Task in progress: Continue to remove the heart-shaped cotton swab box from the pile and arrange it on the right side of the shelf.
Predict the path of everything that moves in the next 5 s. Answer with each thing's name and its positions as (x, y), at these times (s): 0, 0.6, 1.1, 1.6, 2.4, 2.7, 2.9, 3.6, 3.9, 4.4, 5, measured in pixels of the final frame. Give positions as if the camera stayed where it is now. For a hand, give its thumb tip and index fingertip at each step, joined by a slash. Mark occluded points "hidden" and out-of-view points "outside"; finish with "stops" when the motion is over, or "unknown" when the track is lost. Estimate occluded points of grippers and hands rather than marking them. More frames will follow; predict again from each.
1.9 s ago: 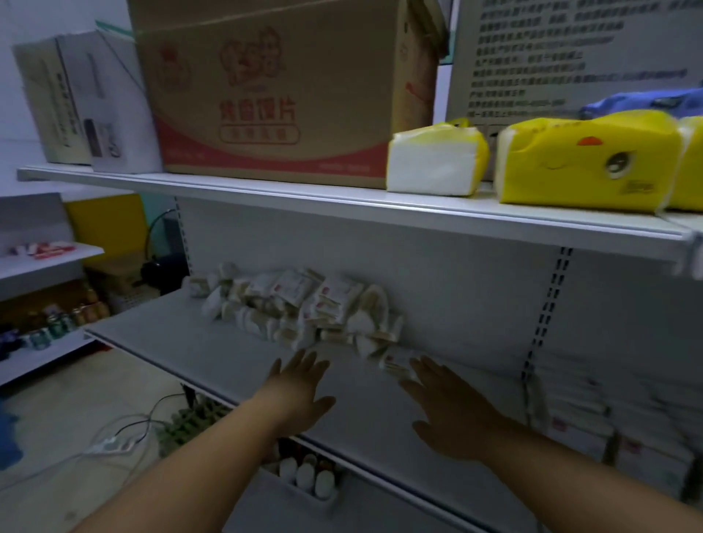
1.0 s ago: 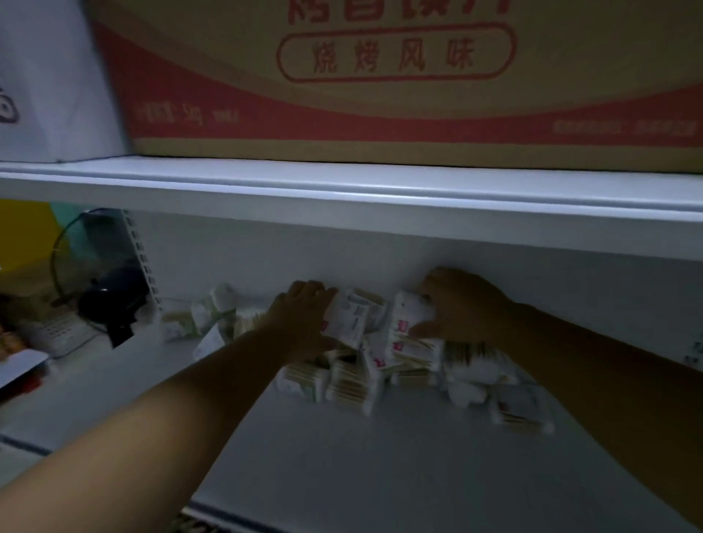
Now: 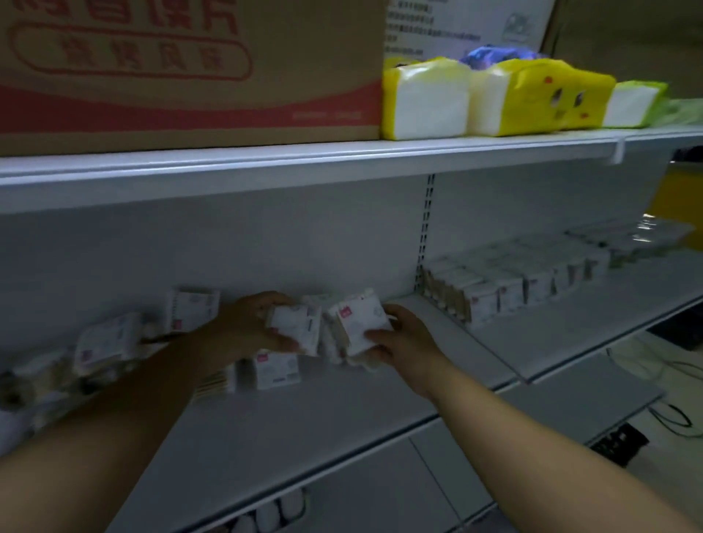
square cotton swab pack: (294, 327) (311, 327) (429, 282) (484, 312) (493, 312) stops
square cotton swab pack: (360, 321) (365, 303) (493, 284) (527, 305) (517, 301) stops
square cotton swab pack: (277, 368) (277, 368) (277, 368) (277, 368) (277, 368) (277, 368) (277, 368) (286, 360) (287, 364) (266, 337) (541, 348)
square cotton swab pack: hidden hidden hidden hidden (237, 327) (237, 327) (237, 327) (237, 329) (231, 329) (357, 287) (578, 319)
left hand: (309, 352)/(301, 309) (328, 354)/(286, 296) (420, 293)/(426, 253) (474, 313)/(471, 286) (516, 310)/(450, 301) (466, 332)/(471, 333) (339, 376)/(345, 373) (282, 368)/(265, 344) (282, 371)/(268, 360) (272, 348)/(274, 340) (548, 360)/(541, 345)
right hand: (364, 331)/(367, 313) (372, 315)/(370, 299) (489, 294)/(486, 279) (532, 310)/(538, 304) (533, 301)/(540, 307) (504, 314)/(504, 316) (403, 366)/(413, 366) (250, 321)/(236, 292) (238, 333)/(233, 298) (362, 287)/(353, 285) (593, 321)/(583, 314)

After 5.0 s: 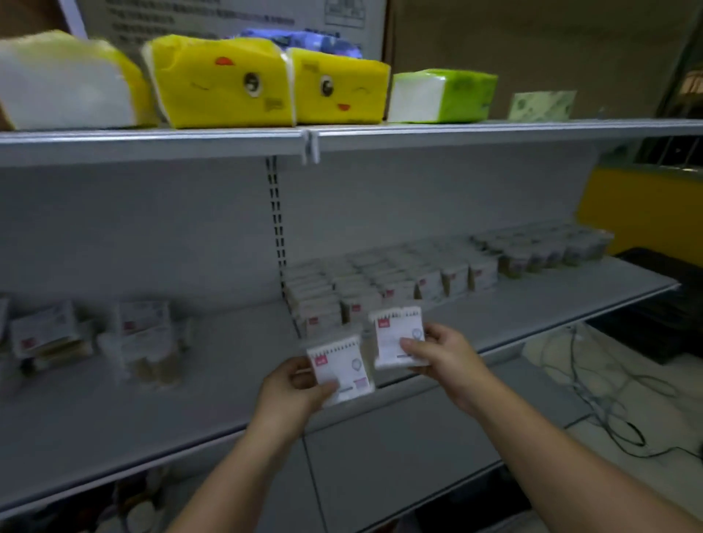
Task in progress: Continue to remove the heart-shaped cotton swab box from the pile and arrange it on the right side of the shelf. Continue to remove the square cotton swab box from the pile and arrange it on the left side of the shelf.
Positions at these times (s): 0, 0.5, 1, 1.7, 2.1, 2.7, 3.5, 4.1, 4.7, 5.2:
square cotton swab pack: (339, 369) (416, 342) (419, 313) (413, 308) (403, 302) (405, 303) hidden hidden hidden hidden
square cotton swab pack: (398, 336) (461, 326) (439, 307) (424, 304) (437, 292) (428, 299) hidden hidden hidden hidden
left hand: (335, 383)/(326, 367) (412, 347)/(398, 347) (415, 312)/(401, 309) (432, 331)/(425, 322) (433, 332)/(422, 310) (435, 324)/(416, 323) (19, 522)/outside outside outside outside
right hand: (398, 340)/(396, 332) (468, 329)/(470, 322) (445, 304)/(454, 307) (443, 299)/(440, 291) (459, 288)/(457, 285) (458, 296)/(477, 303) (123, 474)/(85, 435) (32, 448)/(4, 409) outside outside/(64, 398)

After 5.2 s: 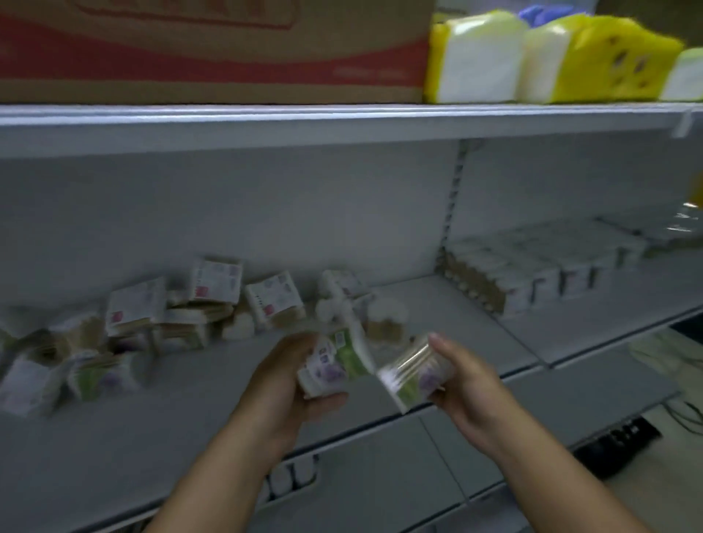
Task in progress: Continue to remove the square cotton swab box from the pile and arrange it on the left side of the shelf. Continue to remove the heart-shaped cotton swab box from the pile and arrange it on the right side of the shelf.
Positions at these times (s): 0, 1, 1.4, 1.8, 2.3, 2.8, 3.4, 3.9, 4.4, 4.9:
heart-shaped cotton swab box: (333, 363) outside outside outside outside stops
heart-shaped cotton swab box: (415, 376) outside outside outside outside stops
left hand: (315, 336)/(330, 338) outside/(702, 293) outside outside outside outside (683, 299)/(644, 279) (583, 360)/(532, 332) (391, 376)/(342, 344) (243, 345)/(220, 344)
right hand: (412, 342)/(412, 346) outside outside outside outside outside outside (624, 347)/(584, 310) (440, 326)/(406, 311) (295, 326)/(275, 292)

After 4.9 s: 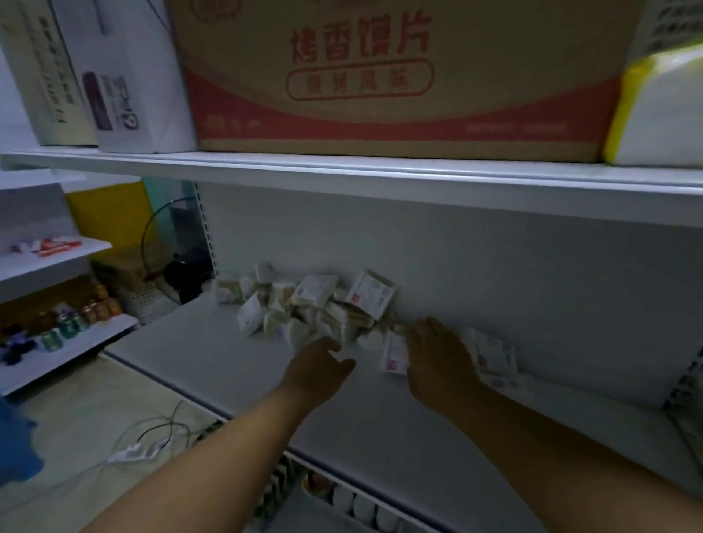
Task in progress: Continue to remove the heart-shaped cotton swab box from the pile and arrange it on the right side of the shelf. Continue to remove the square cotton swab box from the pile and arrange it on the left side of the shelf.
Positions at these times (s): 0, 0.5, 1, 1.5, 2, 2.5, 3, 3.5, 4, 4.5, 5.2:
square cotton swab pack: (370, 295) (370, 295) (389, 294) (558, 377) outside outside outside outside hidden hidden hidden
square cotton swab pack: (397, 353) (401, 345) (451, 307) (698, 487) outside hidden outside outside hidden hidden hidden
left hand: (352, 354)/(341, 344) (325, 329)/(332, 315) (384, 272)/(379, 278) (552, 375)/(562, 359) outside outside outside outside outside outside/(382, 455) (262, 374)/(276, 336)
right hand: (406, 365)/(404, 325) (399, 355)/(416, 325) (455, 296)/(447, 301) outside/(700, 469) outside unknown

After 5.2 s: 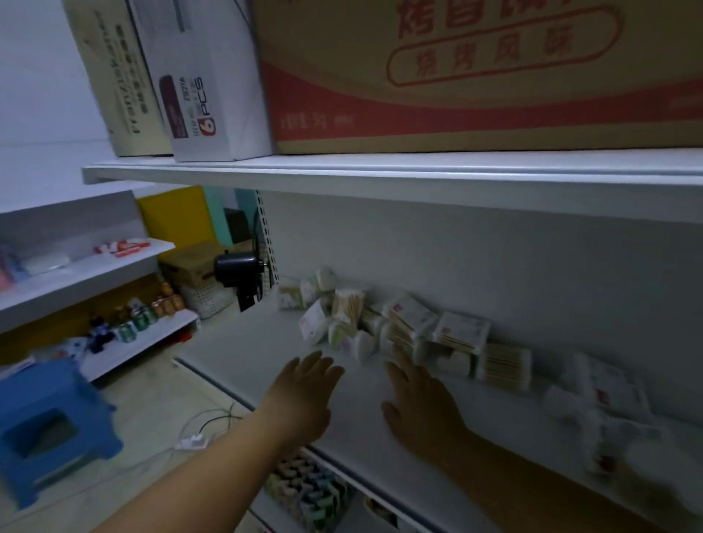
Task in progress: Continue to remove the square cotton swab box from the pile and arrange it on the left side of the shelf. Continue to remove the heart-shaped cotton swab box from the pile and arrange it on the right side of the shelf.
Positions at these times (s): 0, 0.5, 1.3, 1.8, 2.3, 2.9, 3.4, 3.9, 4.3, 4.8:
heart-shaped cotton swab box: (351, 342) (355, 348) (564, 532) hidden hidden hidden hidden hidden hidden hidden
heart-shaped cotton swab box: (401, 343) (401, 351) outside hidden hidden hidden hidden hidden hidden hidden
left hand: (333, 395)/(346, 352) (352, 364)/(356, 343) outside/(601, 516) unknown
right hand: (384, 398)/(387, 360) (399, 376)/(409, 356) outside unknown

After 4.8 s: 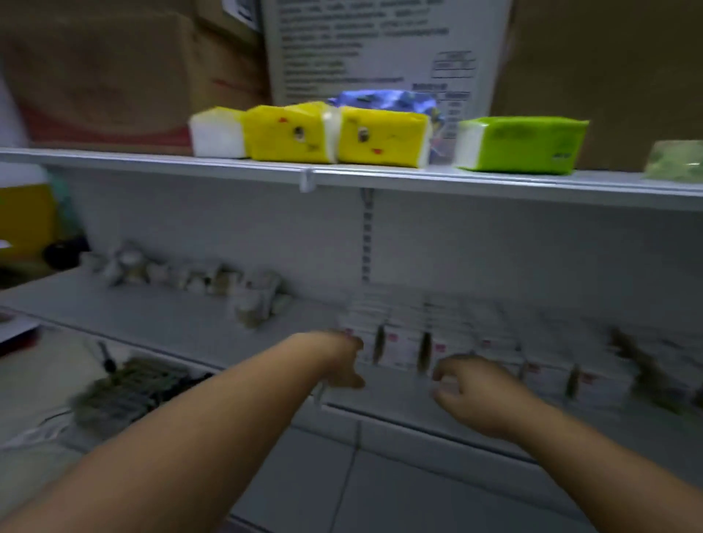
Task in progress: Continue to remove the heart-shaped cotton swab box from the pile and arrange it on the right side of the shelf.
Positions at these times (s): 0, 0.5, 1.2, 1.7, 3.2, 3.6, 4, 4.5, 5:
square cotton swab pack: (178, 271) (178, 271) (178, 271) (178, 268) (354, 362) (357, 349) (358, 344) (357, 350) (357, 350)
square cotton swab pack: (205, 269) (205, 269) (204, 270) (218, 277) (438, 413) (404, 370) (401, 363) (422, 361) (422, 361)
left hand: (371, 376)/(365, 335) (179, 366)/(181, 330) (150, 278)/(144, 276) (171, 264)/(169, 275) (360, 357)/(351, 337) (356, 343)/(337, 311) (374, 356)/(349, 314) (335, 344)/(310, 311) (167, 339)/(179, 319)
right hand: (428, 385)/(427, 373) (226, 359)/(222, 344) (190, 264)/(203, 259) (199, 264)/(212, 263) (420, 399)/(432, 397) (394, 355)/(420, 342) (393, 360)/(419, 360) (340, 331)/(353, 355) (161, 348)/(167, 357)

